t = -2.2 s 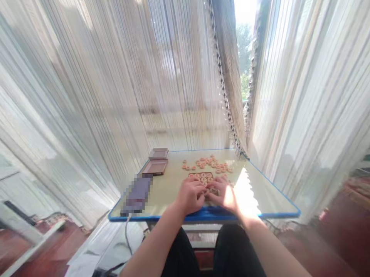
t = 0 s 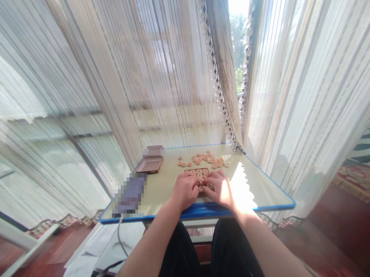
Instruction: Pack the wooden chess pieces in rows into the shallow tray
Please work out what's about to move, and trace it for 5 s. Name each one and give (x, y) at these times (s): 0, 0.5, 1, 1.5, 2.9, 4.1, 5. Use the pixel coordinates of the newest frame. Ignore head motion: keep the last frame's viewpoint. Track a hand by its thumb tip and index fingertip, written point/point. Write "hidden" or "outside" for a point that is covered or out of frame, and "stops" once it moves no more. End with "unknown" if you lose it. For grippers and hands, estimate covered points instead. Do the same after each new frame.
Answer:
left hand: (197, 186)/(203, 185) (197, 186)/(202, 186) (196, 186)/(201, 187) (181, 159)/(185, 158) (179, 158)/(182, 157) (203, 161)/(204, 160) (215, 161)/(214, 162)
right hand: (204, 187)/(202, 185) (203, 186)/(202, 184) (203, 186)/(202, 184) (201, 169)/(198, 165) (192, 159)/(188, 159) (217, 162)/(215, 162) (221, 163)/(219, 162)

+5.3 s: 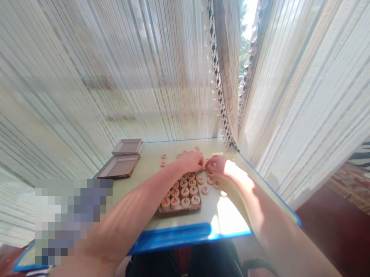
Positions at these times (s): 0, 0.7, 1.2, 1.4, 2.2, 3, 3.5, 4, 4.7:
round wooden chess piece: hidden (202, 168) (202, 168) (201, 166) (186, 157) (180, 168) (179, 166) (179, 167) (181, 173)
left hand: (204, 169)/(203, 168) (199, 168)/(201, 169) (197, 168)/(200, 170) (199, 168)/(200, 169) (185, 162)/(185, 160) (179, 174)/(180, 170) (177, 173)/(178, 168) (176, 173)/(179, 168) (178, 179)/(181, 174)
right hand: (210, 169)/(206, 168) (208, 168)/(205, 169) (204, 170)/(205, 170) (205, 166)/(207, 165) (190, 183)/(189, 180) (187, 196)/(186, 193) (188, 190)/(188, 185) (186, 195)/(186, 191) (187, 178)/(186, 171)

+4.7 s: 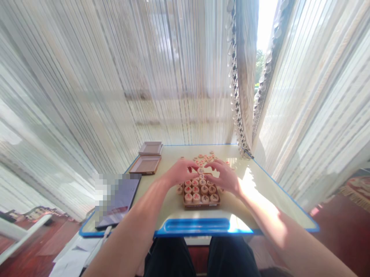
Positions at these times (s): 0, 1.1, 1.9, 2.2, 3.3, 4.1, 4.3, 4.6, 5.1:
round wooden chess piece: (201, 171) hidden hidden hidden (203, 182) stops
left hand: (199, 176)/(201, 172) (205, 206)/(207, 205) (205, 206)/(207, 202) (206, 207)/(208, 199) (195, 179)/(195, 176) (196, 180)/(200, 184) (196, 180)/(201, 184) (197, 180)/(202, 184) (193, 172)/(196, 175)
right hand: (206, 176)/(205, 170) (210, 202)/(209, 197) (209, 201)/(207, 199) (209, 201)/(207, 200) (212, 188)/(207, 187) (211, 180)/(205, 180) (211, 181)/(206, 183) (211, 182)/(206, 184) (212, 180)/(206, 180)

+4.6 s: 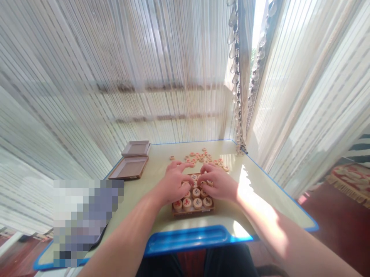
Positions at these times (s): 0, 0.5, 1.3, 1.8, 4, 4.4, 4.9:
left hand: (187, 184)/(194, 188) (183, 174)/(187, 178) (174, 159)/(177, 156) (172, 158)/(178, 157) (177, 162)/(181, 161) stops

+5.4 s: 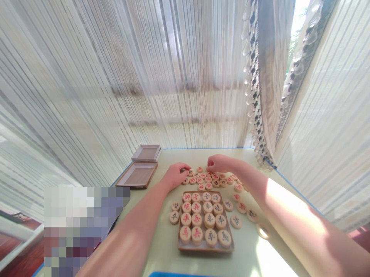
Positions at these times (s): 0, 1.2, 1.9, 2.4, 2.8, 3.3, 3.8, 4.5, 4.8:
left hand: (187, 172)/(190, 171) (188, 173)/(190, 168) (192, 172)/(189, 167) (192, 171)/(189, 166) (192, 170)/(190, 166) (190, 175)/(189, 171) (187, 172)/(189, 170) (133, 160)/(136, 157) (130, 163)/(134, 159)
right hand: (208, 170)/(209, 168) (199, 175)/(195, 174) (195, 174)/(192, 170) (193, 171)/(193, 169) (192, 171)/(193, 170) (200, 174)/(197, 172) (203, 173)/(198, 173) (170, 161)/(166, 157) unknown

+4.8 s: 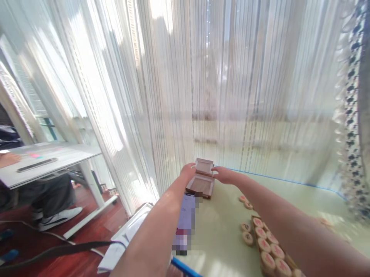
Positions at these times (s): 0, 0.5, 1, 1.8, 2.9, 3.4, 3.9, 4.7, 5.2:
shallow box lid: (204, 165) (201, 164) (203, 163) (209, 169) (237, 187) (247, 192) (246, 193) (270, 211) (298, 228)
left hand: (194, 167)/(196, 164) (194, 169)/(196, 169) (194, 169)/(195, 163) (221, 184)/(205, 174) (236, 198)/(234, 202) (240, 203)/(240, 205) (243, 206)/(239, 202) (254, 224)/(260, 209) (289, 252)/(275, 217)

